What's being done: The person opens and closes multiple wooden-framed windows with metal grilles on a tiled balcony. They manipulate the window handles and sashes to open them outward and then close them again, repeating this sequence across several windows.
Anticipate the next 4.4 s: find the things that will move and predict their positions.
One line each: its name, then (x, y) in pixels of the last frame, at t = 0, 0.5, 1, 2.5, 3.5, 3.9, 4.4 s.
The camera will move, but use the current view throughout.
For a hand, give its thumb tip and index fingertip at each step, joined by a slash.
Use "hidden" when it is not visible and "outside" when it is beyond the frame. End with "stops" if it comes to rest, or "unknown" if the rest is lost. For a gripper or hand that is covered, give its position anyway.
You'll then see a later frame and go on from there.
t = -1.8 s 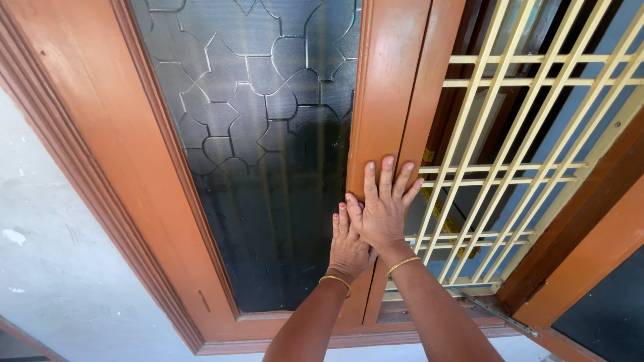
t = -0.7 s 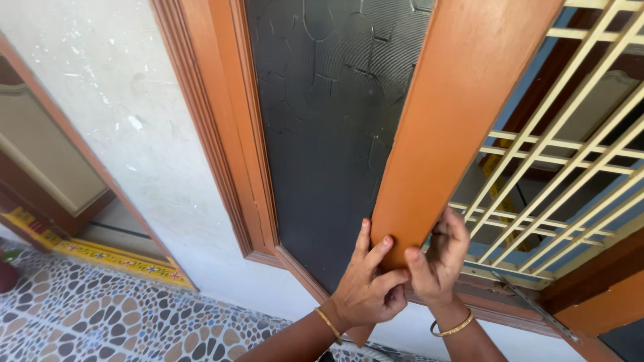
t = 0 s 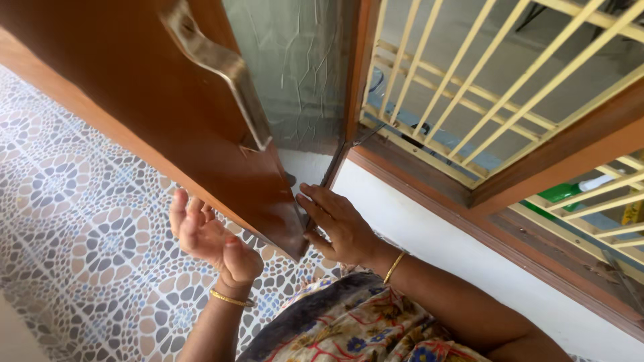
wooden window sash with frosted glass: (252, 90) (221, 96) (229, 67) (234, 38) (346, 110) stops
left hand: (229, 238)/(193, 215) (136, 175)/(125, 148) (95, 56)/(110, 51) (100, 29)/(119, 14) (327, 261)/(327, 257) (394, 262)/(395, 254) outside
right hand: (308, 237)/(301, 195) (313, 158)/(328, 105) (346, 101)/(330, 62) (337, 155)/(346, 126) (379, 286)/(386, 277) (451, 353)/(457, 344) outside

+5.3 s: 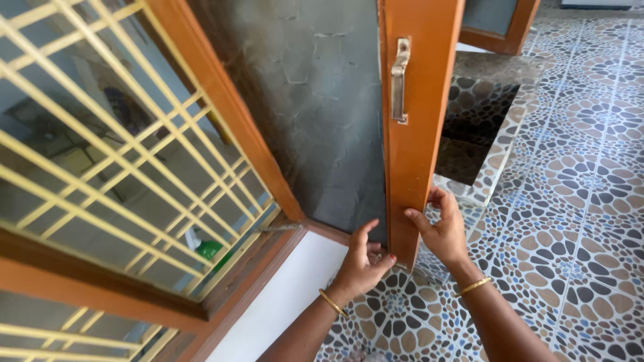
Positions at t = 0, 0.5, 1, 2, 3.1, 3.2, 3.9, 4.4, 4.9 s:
wooden window sash with frosted glass: (332, 116) (319, 169) (226, 203) (132, 162) (142, 292) stops
left hand: (394, 258)/(377, 221) (354, 330)/(317, 273) (232, 314)/(213, 302) (97, 298)/(57, 308) outside outside outside unknown
right hand: (409, 210)/(427, 189) (324, 299)/(351, 275) (232, 317)/(234, 298) (134, 303)/(120, 260) outside outside outside outside outside

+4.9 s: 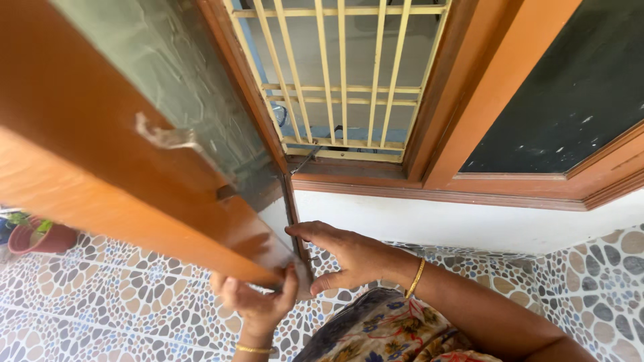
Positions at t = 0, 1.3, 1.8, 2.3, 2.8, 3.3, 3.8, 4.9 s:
wooden window sash with frosted glass: (171, 126) (297, 44) (294, 18) (285, 18) outside outside outside (335, 13)
wooden window sash with frosted glass: (563, 90) (563, 90) outside outside outside outside outside outside
left hand: (287, 267)/(236, 277) (407, 153)/(402, 121) (407, 130)/(412, 90) (405, 139)/(405, 91) (414, 124)/(406, 84) (418, 85)/(390, 45) (413, 97)/(400, 58) (449, 139)/(445, 104)
right hand: (314, 294)/(291, 231) (405, 140)/(418, 118) (412, 121)/(432, 77) (421, 115)/(428, 87) (432, 118)/(426, 90) (429, 98)/(511, 51) (434, 110)/(513, 65) (584, 213)/outside

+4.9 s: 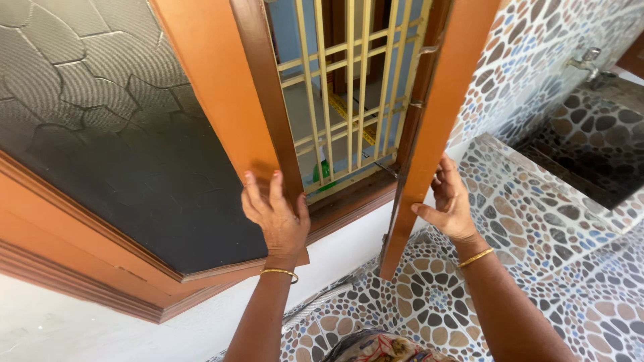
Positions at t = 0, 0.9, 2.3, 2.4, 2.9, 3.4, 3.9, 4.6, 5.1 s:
wooden window sash with frosted glass: (121, 141) (276, 188) (276, 188) (276, 188) (276, 188) (276, 188) (229, 183) (193, 243) outside
wooden window sash with frosted glass: (443, 116) (541, 94) (475, 80) (475, 80) (492, 111) (514, 120) stops
left hand: (300, 195)/(277, 172) (506, 242)/(544, 194) (498, 186)/(534, 149) (500, 190)/(535, 153) (487, 220)/(513, 184) (447, 236)/(448, 203) (352, 262)/(334, 223) (316, 307)/(262, 276) outside
right hand: (415, 208)/(436, 149) (557, 187)/(611, 162) (614, 109)/(641, 88) (614, 106)/(638, 86) (602, 117)/outside (436, 193)/(434, 185) (314, 198)/(322, 151) (298, 284)/(301, 254) outside

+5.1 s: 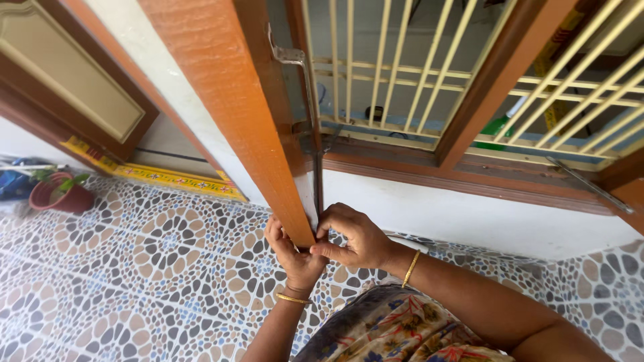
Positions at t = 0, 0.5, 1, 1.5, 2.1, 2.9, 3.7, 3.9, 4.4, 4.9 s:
wooden window sash with frosted glass: (267, 101) (195, 121) (201, 106) (204, 109) (208, 108) (211, 100) (191, 92) (217, 85) (355, 26) outside
left hand: (326, 237)/(284, 217) (203, 216)/(162, 213) (102, 147)/(113, 146) (85, 140)/(89, 128) (60, 122)/(76, 110) (66, 110)/(89, 112) (201, 230)/(185, 220) (301, 254)/(289, 243) (405, 228)/(371, 196) (459, 162)/(454, 130)
right hand: (314, 253)/(322, 237) (283, 232)/(289, 222) (318, 165)/(318, 156) (314, 162)/(316, 151) (305, 170)/(312, 155) (301, 130)/(293, 99) (313, 207)/(307, 152) (333, 271)/(317, 207) (378, 254)/(368, 223) (434, 182)/(442, 164)

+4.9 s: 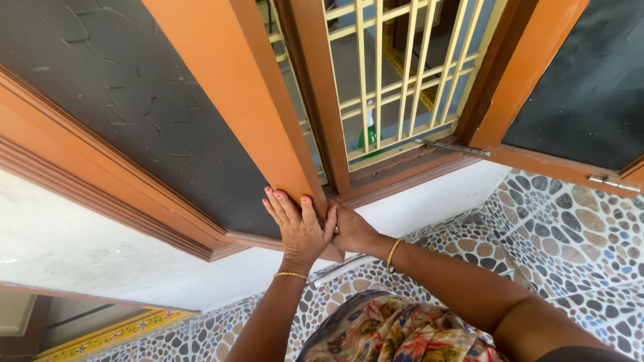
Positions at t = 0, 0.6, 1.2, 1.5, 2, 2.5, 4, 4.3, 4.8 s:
wooden window sash with frosted glass: (161, 121) (185, 83) (190, 77) (196, 75) (243, 42) (366, 97) stops
wooden window sash with frosted glass: (584, 90) (584, 90) (584, 90) (584, 90) (584, 90) outside outside (614, 16) (377, 76)
left hand: (333, 208)/(303, 194) (332, 159)/(310, 133) (325, 165)/(308, 125) (324, 169)/(311, 124) (335, 186)/(320, 143) (478, 234)/(468, 179) (554, 251)/(549, 195) (485, 216)/(465, 183) (351, 208)/(312, 188)
right hand: (327, 231)/(326, 212) (326, 172)/(337, 166) (326, 167)/(334, 143) (324, 171)/(330, 148) (403, 189)/(416, 172) outside (536, 239)/(578, 223) (462, 222)/(497, 193) (350, 217)/(372, 185)

